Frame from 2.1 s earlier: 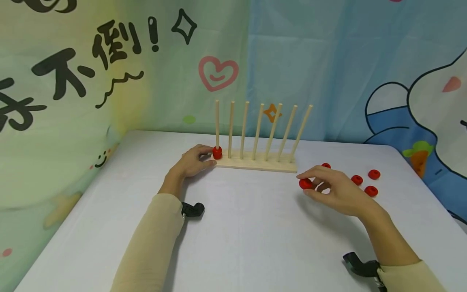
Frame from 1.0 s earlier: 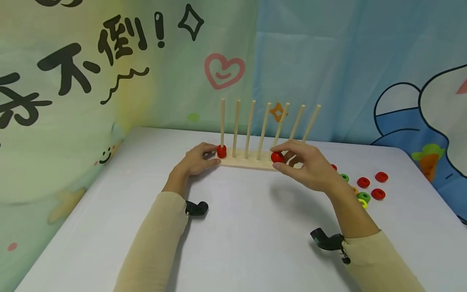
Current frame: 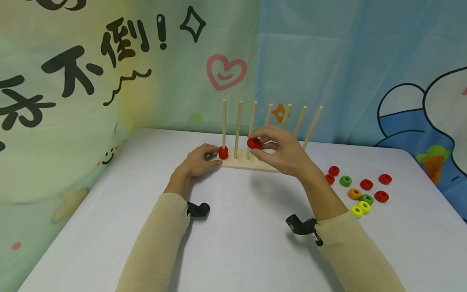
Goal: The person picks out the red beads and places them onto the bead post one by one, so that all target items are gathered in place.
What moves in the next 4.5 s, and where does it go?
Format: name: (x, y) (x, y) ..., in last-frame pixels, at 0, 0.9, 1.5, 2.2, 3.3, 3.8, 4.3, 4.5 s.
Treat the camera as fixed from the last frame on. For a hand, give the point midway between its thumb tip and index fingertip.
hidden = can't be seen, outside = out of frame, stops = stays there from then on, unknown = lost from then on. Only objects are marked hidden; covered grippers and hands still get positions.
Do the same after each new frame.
red wooden bead: (254, 144) (235, 129) (229, 115) (224, 101) (223, 146) stops
right hand: (256, 146) (239, 132) (233, 117) (228, 103) (227, 106) (240, 114) (257, 128) (263, 132)

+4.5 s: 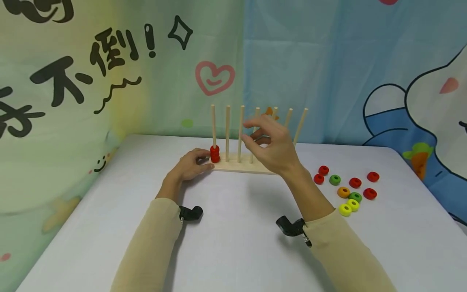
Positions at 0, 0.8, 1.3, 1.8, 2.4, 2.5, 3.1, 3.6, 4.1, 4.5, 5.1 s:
right hand: (249, 134) (278, 146) (296, 151) (317, 156) (341, 161) (344, 161) (358, 170) (364, 176) (369, 185) (368, 192) (368, 195)

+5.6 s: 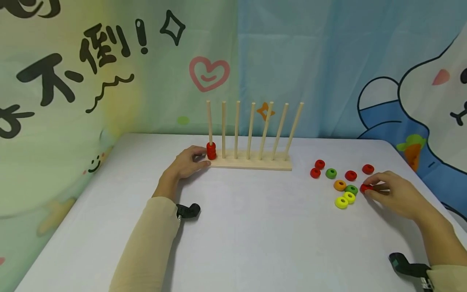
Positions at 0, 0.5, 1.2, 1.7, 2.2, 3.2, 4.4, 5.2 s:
red wooden bead: (366, 189) (369, 184) (364, 174) (348, 166) (336, 159) (302, 153) (271, 142) (251, 140)
right hand: (366, 188) (365, 184) (358, 174) (344, 168) (334, 160) (302, 155) (273, 145) (253, 142)

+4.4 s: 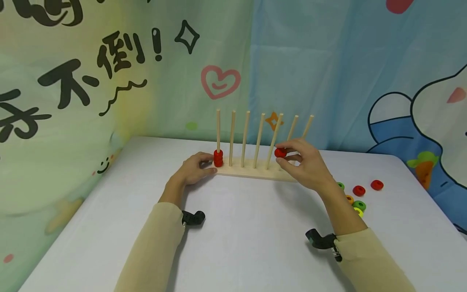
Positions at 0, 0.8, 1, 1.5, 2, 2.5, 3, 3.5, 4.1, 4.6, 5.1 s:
red wooden bead: (280, 152) (260, 149) (255, 147) (241, 142) (233, 140) (227, 133) (224, 124) (222, 114) (221, 110) (218, 109) (219, 148)
right hand: (282, 155) (262, 151) (257, 151) (241, 145) (235, 143) (229, 135) (230, 126) (227, 117) (225, 113) stops

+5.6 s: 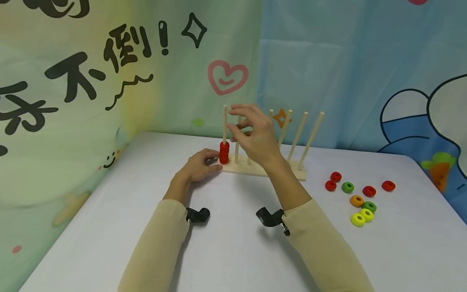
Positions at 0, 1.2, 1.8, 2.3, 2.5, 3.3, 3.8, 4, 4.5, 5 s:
right hand: (235, 122) (270, 146) (294, 154) (311, 164) (317, 167) (332, 175) (333, 179) (333, 180) (330, 185) (329, 192)

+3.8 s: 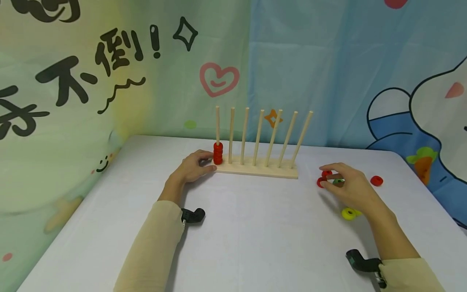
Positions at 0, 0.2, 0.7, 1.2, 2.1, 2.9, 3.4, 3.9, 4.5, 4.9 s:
red wooden bead: (321, 182) (321, 182) (321, 182) (317, 188) (318, 180) (308, 175) (302, 172) (296, 168) (289, 163) (283, 160)
right hand: (324, 176) (323, 177) (321, 182) (320, 188) (315, 179) (307, 176) (302, 173) (296, 169) (289, 165) (284, 162)

